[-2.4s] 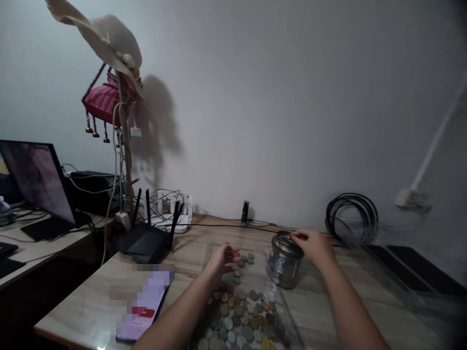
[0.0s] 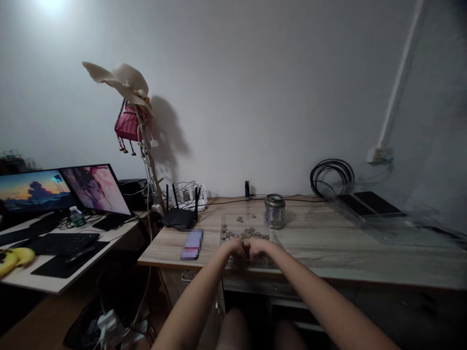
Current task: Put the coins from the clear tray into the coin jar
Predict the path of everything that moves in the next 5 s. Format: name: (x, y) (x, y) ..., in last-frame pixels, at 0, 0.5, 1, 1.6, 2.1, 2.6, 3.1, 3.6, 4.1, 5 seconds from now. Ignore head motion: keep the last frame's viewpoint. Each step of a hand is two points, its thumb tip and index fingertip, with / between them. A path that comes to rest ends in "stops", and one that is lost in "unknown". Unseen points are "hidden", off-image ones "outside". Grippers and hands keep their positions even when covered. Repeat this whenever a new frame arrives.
handful of coins: hidden (245, 248) (243, 249) (241, 222) (241, 216) (243, 219) (239, 218) (241, 220) (241, 222) (238, 219)
left hand: (244, 261)/(246, 259) (245, 259)/(246, 258) (246, 249)/(243, 248) (245, 216)/(246, 220) (241, 208)/(246, 216) (242, 210)/(247, 218) (239, 210)/(241, 216) (244, 213)/(245, 217) (246, 213)/(246, 218) (241, 213)/(242, 213)

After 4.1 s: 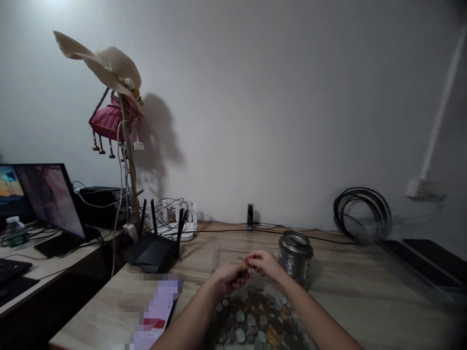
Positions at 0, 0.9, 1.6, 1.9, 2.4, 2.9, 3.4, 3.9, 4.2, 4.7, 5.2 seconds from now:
handful of coins: (242, 277) (236, 268) (240, 274) (238, 273) (239, 272) (238, 272) (240, 274) (237, 271) stops
shiny coin: hidden hidden (248, 264) (275, 232) (293, 233) hidden hidden hidden hidden hidden hidden
silver coin: hidden hidden hidden hidden (245, 261) (245, 260) (247, 262) (288, 226) hidden hidden hidden
silver coin: hidden hidden hidden hidden hidden hidden hidden hidden (246, 261) (243, 255) (285, 229)
left hand: (250, 262)/(249, 271) (242, 259)/(244, 260) (245, 264)/(249, 268) (244, 266)/(245, 263) (248, 261)/(244, 263) (245, 261)/(245, 262) (245, 264)/(247, 266) (245, 263)/(245, 263) (245, 258)/(248, 263) (243, 258)/(245, 260) unknown

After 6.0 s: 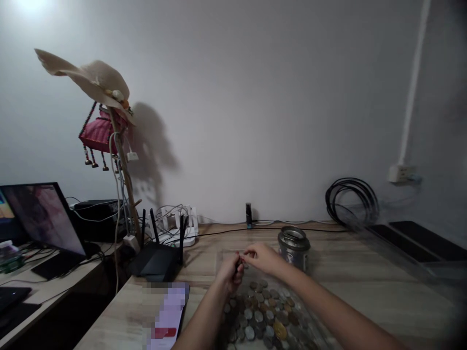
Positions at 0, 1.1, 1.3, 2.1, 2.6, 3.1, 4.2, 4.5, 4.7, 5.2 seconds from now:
silver coin: hidden hidden (244, 256) (288, 232) hidden hidden hidden hidden hidden hidden
left hand: (239, 252)/(243, 263) (242, 263)/(244, 258) (245, 256)/(246, 260) (242, 269)/(246, 258) (246, 256)/(247, 260) (244, 268)/(246, 258) (235, 246)/(249, 253) stops
right hand: (244, 255)/(246, 258) (280, 228)/(276, 225) (250, 251)/(245, 253) (291, 228)/(288, 229) (282, 231)/(275, 223) (262, 239)/(255, 236) (245, 264)/(241, 263) (243, 268)/(242, 267) (249, 254)/(248, 257) (294, 228)/(293, 230)

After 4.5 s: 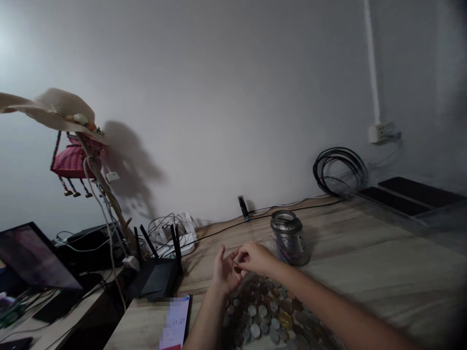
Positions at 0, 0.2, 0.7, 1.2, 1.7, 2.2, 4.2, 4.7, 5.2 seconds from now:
handful of mixed coins: hidden hidden hidden hidden hidden hidden hidden (268, 345) (251, 296)
bronze coin: hidden (235, 268) (236, 270) (234, 267) (258, 239) (279, 216) hidden hidden hidden
left hand: (228, 244)/(241, 249) (227, 244)/(241, 248) (229, 245)/(245, 248) (221, 244)/(238, 244) (221, 242)/(239, 240) (229, 247)/(240, 245) outside outside (256, 286)/(257, 294)
right hand: (237, 264)/(238, 263) (240, 248)/(241, 252) (282, 211)/(283, 213) (263, 220)/(256, 216) (238, 262)/(235, 264) (281, 215)/(278, 216) outside outside (247, 290)/(250, 295)

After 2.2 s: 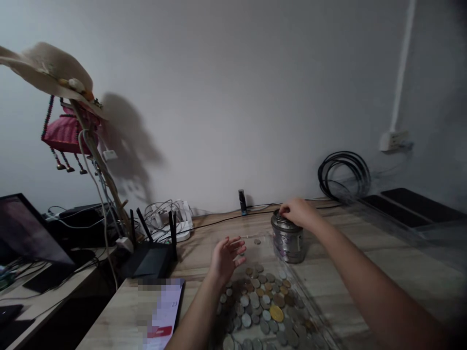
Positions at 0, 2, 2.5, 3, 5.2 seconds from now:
handful of mixed coins: hidden hidden (261, 336) (247, 288) (242, 270)
left hand: (229, 239)/(239, 239) outside outside (253, 280)/(253, 287) (256, 256)/(255, 271)
right hand: (284, 213)/(280, 214) outside outside (245, 283)/(246, 288) (284, 210)/(284, 212)

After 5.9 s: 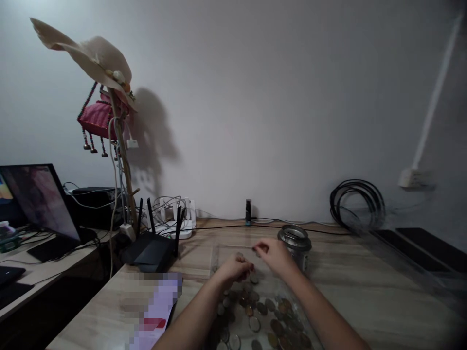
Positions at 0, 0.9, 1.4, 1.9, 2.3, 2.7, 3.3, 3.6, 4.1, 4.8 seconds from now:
handful of mixed coins: (244, 272) (241, 264) (244, 274) (242, 268) (242, 262) (239, 268) (240, 266) (242, 262) (235, 264) (239, 264)
left hand: (255, 265)/(254, 272) (246, 249)/(251, 258) (253, 271)/(258, 269) (251, 261)/(250, 259) (249, 254)/(250, 249) (243, 263)/(249, 259) (249, 256)/(249, 251) (248, 247)/(248, 250) (236, 248)/(244, 254) (243, 264)/(247, 254)
right hand: (261, 246)/(258, 248) (247, 247)/(244, 250) (293, 228)/(293, 230) (295, 222)/(293, 221) (245, 254)/(241, 252) (295, 227)/(294, 227) (259, 240)/(256, 240) (245, 252)/(246, 256) (295, 228)/(295, 230) (264, 243)/(259, 241)

